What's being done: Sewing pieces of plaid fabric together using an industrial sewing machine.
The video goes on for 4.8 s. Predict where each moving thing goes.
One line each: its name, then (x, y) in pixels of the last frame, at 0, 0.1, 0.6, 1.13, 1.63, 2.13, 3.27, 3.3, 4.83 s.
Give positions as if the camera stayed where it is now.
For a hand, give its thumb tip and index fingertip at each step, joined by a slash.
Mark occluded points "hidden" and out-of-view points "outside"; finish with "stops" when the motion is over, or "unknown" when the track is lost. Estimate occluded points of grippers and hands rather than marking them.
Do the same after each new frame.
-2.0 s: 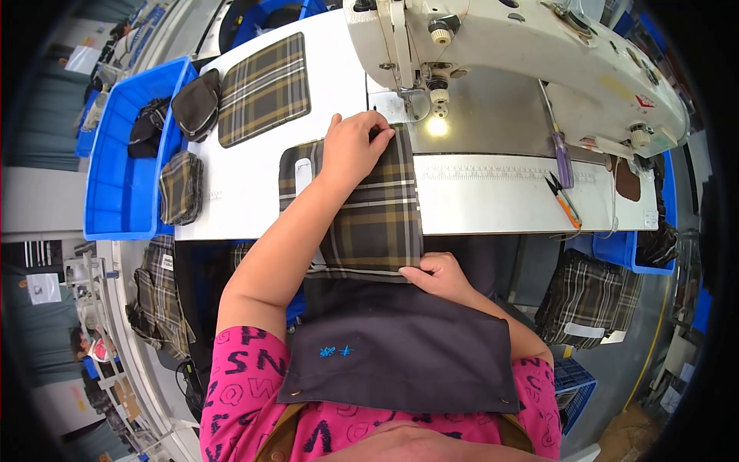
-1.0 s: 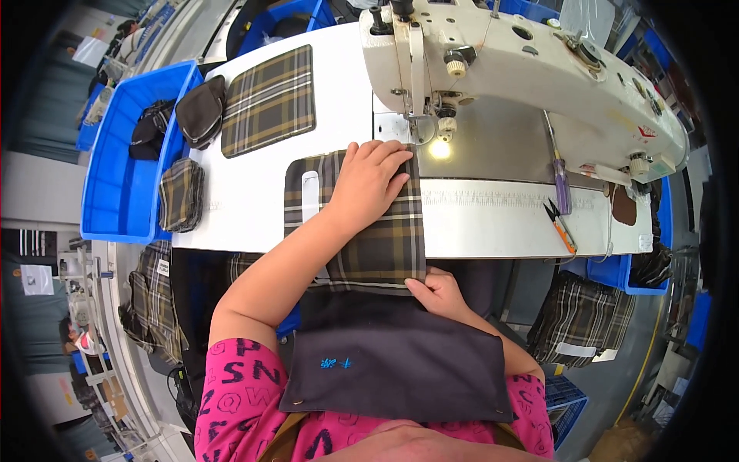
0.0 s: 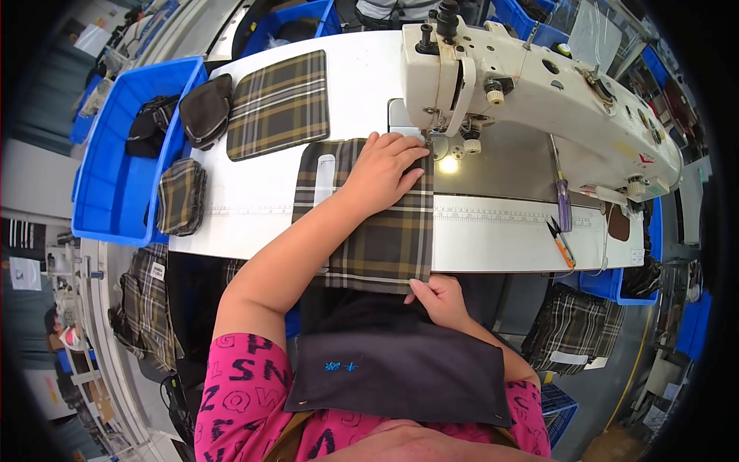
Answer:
plaid fabric panel with grey strap: (365, 217) (365, 217) (370, 209) (375, 216) (372, 211) (361, 206) (363, 148) (363, 147) (360, 97)
left hand: (419, 172)/(423, 152) (418, 170)/(423, 151) (411, 296)/(415, 273) (402, 287)/(411, 283) (400, 282)/(410, 280) (408, 267)/(418, 242) (415, 206)/(428, 173) (415, 206)/(428, 173) (413, 134)/(415, 113)
right hand: (412, 282)/(408, 297) (413, 281)/(409, 297) (435, 275)/(414, 280) (411, 289)/(430, 248) (421, 288)/(423, 266) (423, 287)/(420, 281) (432, 237)/(430, 218) (432, 235)/(431, 216) (444, 178)/(434, 163)

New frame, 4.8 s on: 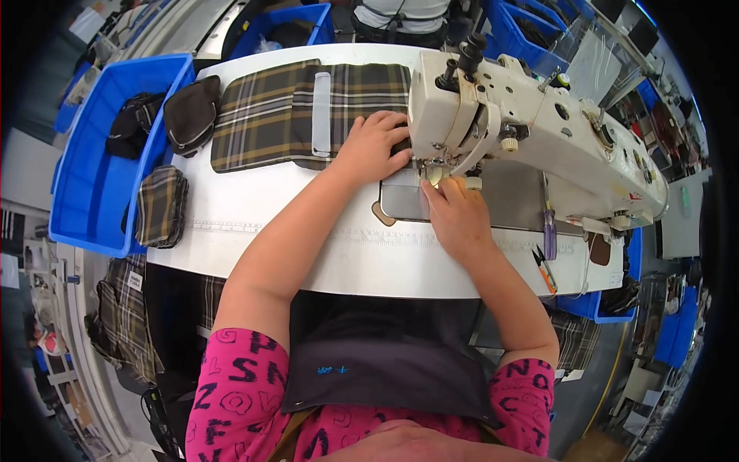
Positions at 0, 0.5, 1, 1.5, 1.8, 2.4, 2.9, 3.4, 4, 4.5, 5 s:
plaid fabric panel with grey strap: (356, 113) (353, 109) (349, 108) (309, 228) (253, 293) (217, 310) stops
plain plaid fabric panel: (261, 117) (261, 117) (261, 117) (261, 117) (261, 117) (261, 117) (261, 117) (268, 115) (317, 216) stops
left hand: (407, 155)/(410, 133) (413, 156)/(414, 135) (415, 156)/(415, 131) (249, 288)/(251, 278) (228, 299)/(237, 290) (207, 326)/(202, 333) (288, 163)/(283, 156) (304, 139)/(298, 141) (341, 305)/(339, 284) (340, 307)/(332, 296) (312, 273)/(315, 246)
right hand: (435, 203)/(426, 187) (438, 204)/(429, 186) (435, 200)/(429, 176) (371, 278)/(356, 247) (326, 319)/(299, 302) (329, 282)/(306, 263) (342, 197)/(342, 192) (335, 205)/(336, 203) (353, 175)/(353, 164) (355, 175)/(349, 162) (357, 169)/(348, 161)

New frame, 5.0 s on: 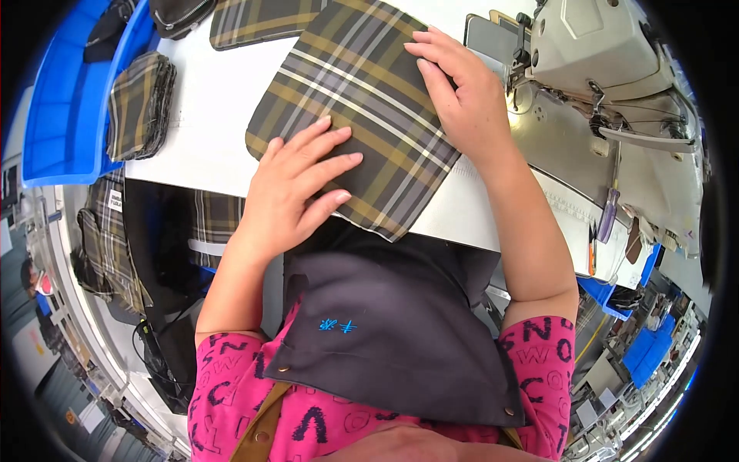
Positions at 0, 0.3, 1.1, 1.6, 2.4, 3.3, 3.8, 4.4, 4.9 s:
plain plaid fabric panel: (360, 119) (309, 128) (301, 133) (297, 137) (287, 139) (44, 262) (86, 252) hidden hidden
bunch of plaid fabric pieces: (79, 328) (79, 328) (79, 328) (79, 328) (79, 328) (79, 328) (79, 328) (42, 337) (53, 80)
left hand: (340, 190)/(350, 155) (335, 218)/(321, 174) (330, 112)/(324, 69) (328, 113)/(306, 59) (302, 141)/(277, 97) (51, 294)/(51, 290) (105, 238)/(84, 257) (53, 268)/(53, 266) (59, 104)/(76, 74)
right hand: (424, 61)/(412, 48) (433, 66)/(412, 54) (379, 172)/(380, 64) (395, 188)/(377, 75) (408, 87)/(399, 52) (433, 65)/(422, 50) (439, 76)/(431, 55) (435, 72)/(429, 52) (280, 54)/outside

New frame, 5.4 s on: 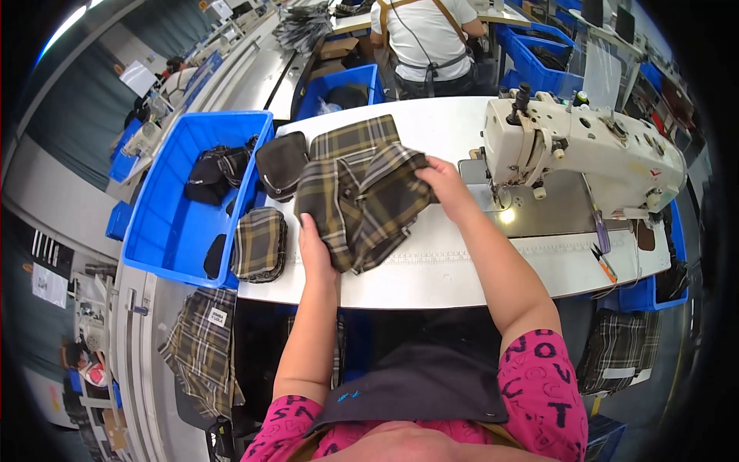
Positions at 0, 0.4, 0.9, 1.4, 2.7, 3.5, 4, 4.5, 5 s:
bunch of plaid fabric pieces: (360, 206) (358, 216) (371, 223) (373, 214) (361, 219) (332, 213) (415, 197) (374, 175) (387, 172)
left hand: (303, 213)/(319, 205) (290, 217)/(286, 209) (277, 219)/(276, 207) (339, 258)/(326, 243) (286, 196)/(285, 186) (265, 216)/(261, 198) (392, 187)/(372, 166) (345, 172)/(350, 169) (370, 179)/(372, 174)
right hand: (414, 170)/(404, 165) (426, 151)/(414, 159) (426, 151)/(414, 160) (436, 152)/(422, 156) (437, 149)/(423, 155) (426, 153)/(414, 159) (434, 154)/(416, 156) (406, 177)/(401, 187) (404, 180)/(405, 191)

